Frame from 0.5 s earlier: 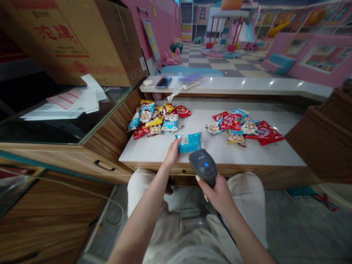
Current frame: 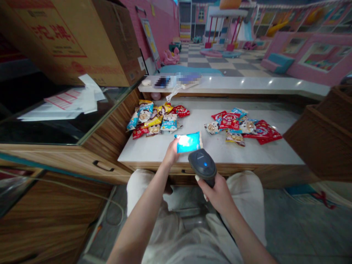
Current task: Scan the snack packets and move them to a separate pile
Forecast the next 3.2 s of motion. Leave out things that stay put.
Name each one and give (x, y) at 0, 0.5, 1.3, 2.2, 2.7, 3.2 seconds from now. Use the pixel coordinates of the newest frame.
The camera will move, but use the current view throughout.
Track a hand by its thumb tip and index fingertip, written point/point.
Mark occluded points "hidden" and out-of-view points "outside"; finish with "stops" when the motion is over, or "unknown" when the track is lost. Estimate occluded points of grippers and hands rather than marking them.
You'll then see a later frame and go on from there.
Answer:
dark gray barcode scanner: (203, 166) (204, 165) (223, 169) (222, 168) (218, 169) (214, 170)
blue and white snack packet: (189, 142) (189, 142) (219, 123) (229, 119) stops
blue and white snack packet: (169, 122) (169, 122) (169, 122) (169, 122) (170, 117) (186, 135)
left hand: (181, 135)/(183, 136) (180, 135)/(182, 139) (212, 131)/(208, 122) (186, 130)/(184, 116) (172, 125)/(170, 117) (178, 131)/(180, 131)
right hand: (197, 177)/(199, 181) (197, 177)/(200, 183) (216, 180)/(220, 188) (214, 179)/(219, 188) unknown

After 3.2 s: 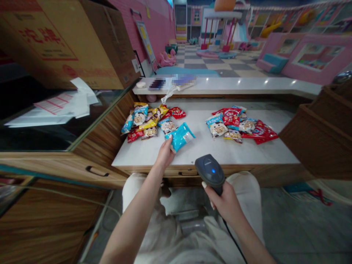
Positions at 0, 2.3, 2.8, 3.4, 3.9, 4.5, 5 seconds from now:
dark gray barcode scanner: (210, 172) (223, 169) (216, 170) (211, 171) (200, 166) (197, 166) (207, 169)
blue and white snack packet: (181, 137) (216, 127) (212, 130) stops
blue and white snack packet: (168, 127) (168, 127) (172, 126) (181, 139) (183, 141) (183, 143) (186, 142)
left hand: (173, 133)/(176, 133) (210, 134)/(206, 121) (173, 130)/(170, 121) (171, 132)/(176, 134) (178, 134)/(178, 139) (178, 135)/(179, 139) (181, 135)/(179, 143)
right hand: (203, 184)/(205, 189) (214, 181)/(220, 189) (209, 180)/(210, 186) (204, 183)/(205, 188) (196, 179)/(198, 183) (193, 178)/(197, 185) (202, 181)/(205, 186)

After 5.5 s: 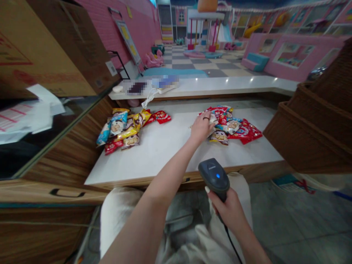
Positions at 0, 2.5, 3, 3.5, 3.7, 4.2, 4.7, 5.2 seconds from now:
dark gray barcode scanner: (215, 177) (183, 184) (184, 183) (202, 181) (212, 180) (218, 180) (200, 182) (197, 184)
red snack packet: (162, 117) (163, 150) (163, 150) (179, 130) (206, 115) (224, 121) stops
left hand: (212, 124)/(211, 114) (163, 149)/(161, 147) (163, 149)/(161, 147) (180, 129)/(176, 124) (206, 118)/(205, 107) (223, 132)/(225, 119) (122, 138)/(112, 124) (102, 138)/(92, 131)
right hand: (208, 190)/(213, 199) (179, 198)/(181, 201) (180, 200)/(181, 200) (197, 195)/(201, 200) (206, 193)/(210, 200) (209, 191)/(211, 199) (190, 196)/(198, 205) (188, 199)/(195, 206)

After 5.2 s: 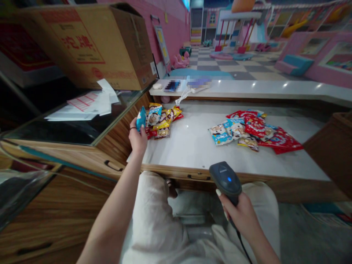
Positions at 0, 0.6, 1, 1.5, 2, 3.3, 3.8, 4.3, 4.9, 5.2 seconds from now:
dark gray barcode scanner: (225, 180) (221, 179) (214, 176) (215, 177) hidden (222, 178) (219, 180) (213, 177) (207, 174) (207, 174)
blue and white snack packet: (141, 119) (189, 144) (191, 146) (191, 146) (197, 133) (214, 125) stops
blue and white snack packet: (155, 115) (155, 115) (155, 115) (155, 115) (155, 115) (155, 113) (182, 136) (191, 142) (193, 146) (193, 146)
left hand: (144, 125)/(137, 118) (184, 146)/(183, 142) (185, 148)/(183, 143) (184, 148)/(183, 143) (191, 136)/(189, 133) (157, 120)/(152, 113) (174, 136)/(176, 135) (186, 140)/(188, 139) (188, 140)/(189, 142) (187, 141)/(188, 142)
right hand: (216, 192)/(221, 201) (213, 189)/(215, 193) (208, 188)/(210, 193) (208, 188)/(210, 192) unknown

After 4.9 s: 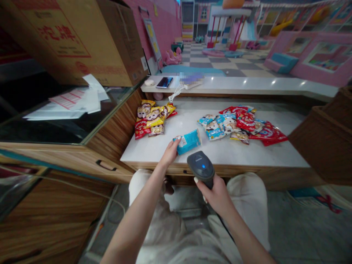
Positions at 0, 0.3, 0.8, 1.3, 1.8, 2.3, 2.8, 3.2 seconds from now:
dark gray barcode scanner: (201, 168) (202, 168) (211, 170) (225, 169) (215, 171) (214, 171) (213, 171) (208, 171)
blue and white snack packet: (188, 142) (188, 142) (190, 139) (214, 120) stops
yellow snack packet: (156, 122) (156, 122) (156, 122) (156, 122) (156, 122) (155, 111) (186, 138) (186, 141)
left hand: (182, 136)/(184, 139) (181, 137)/(183, 138) (183, 132)/(185, 135) (229, 130)/(221, 116) (166, 126)/(158, 112) (153, 117)/(154, 115) (177, 131)/(178, 135) (179, 133)/(179, 137)
right hand: (196, 180)/(197, 181) (198, 180)/(200, 185) (205, 182)/(208, 186) (217, 179)/(221, 187) (206, 181)/(210, 190) (207, 183)/(209, 188) (207, 183)/(208, 186) (204, 184)/(206, 187)

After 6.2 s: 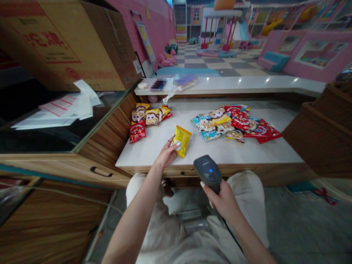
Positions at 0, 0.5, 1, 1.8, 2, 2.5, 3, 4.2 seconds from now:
dark gray barcode scanner: (208, 172) (198, 169) (196, 168) (221, 172) (228, 174) (229, 173) (221, 174) (204, 171)
yellow snack packet: (181, 141) (182, 140) (182, 141) (193, 129) (223, 135) (231, 136) (224, 138) (224, 138)
red snack packet: (137, 131) (137, 131) (137, 131) (137, 131) (137, 131) (137, 131) (137, 131) (179, 141)
left hand: (181, 143)/(179, 132) (177, 138)/(180, 134) (175, 136)/(180, 133) (193, 135)/(191, 126) (218, 147)/(222, 140) (225, 143)/(234, 139) (164, 137)/(159, 124) (173, 138)/(175, 138)
right hand: (202, 184)/(205, 187) (194, 182)/(196, 184) (194, 182)/(197, 186) (214, 182)/(217, 187) (220, 184)/(222, 188) (220, 182)/(223, 189) (212, 185)/(219, 193) (199, 185)/(202, 187)

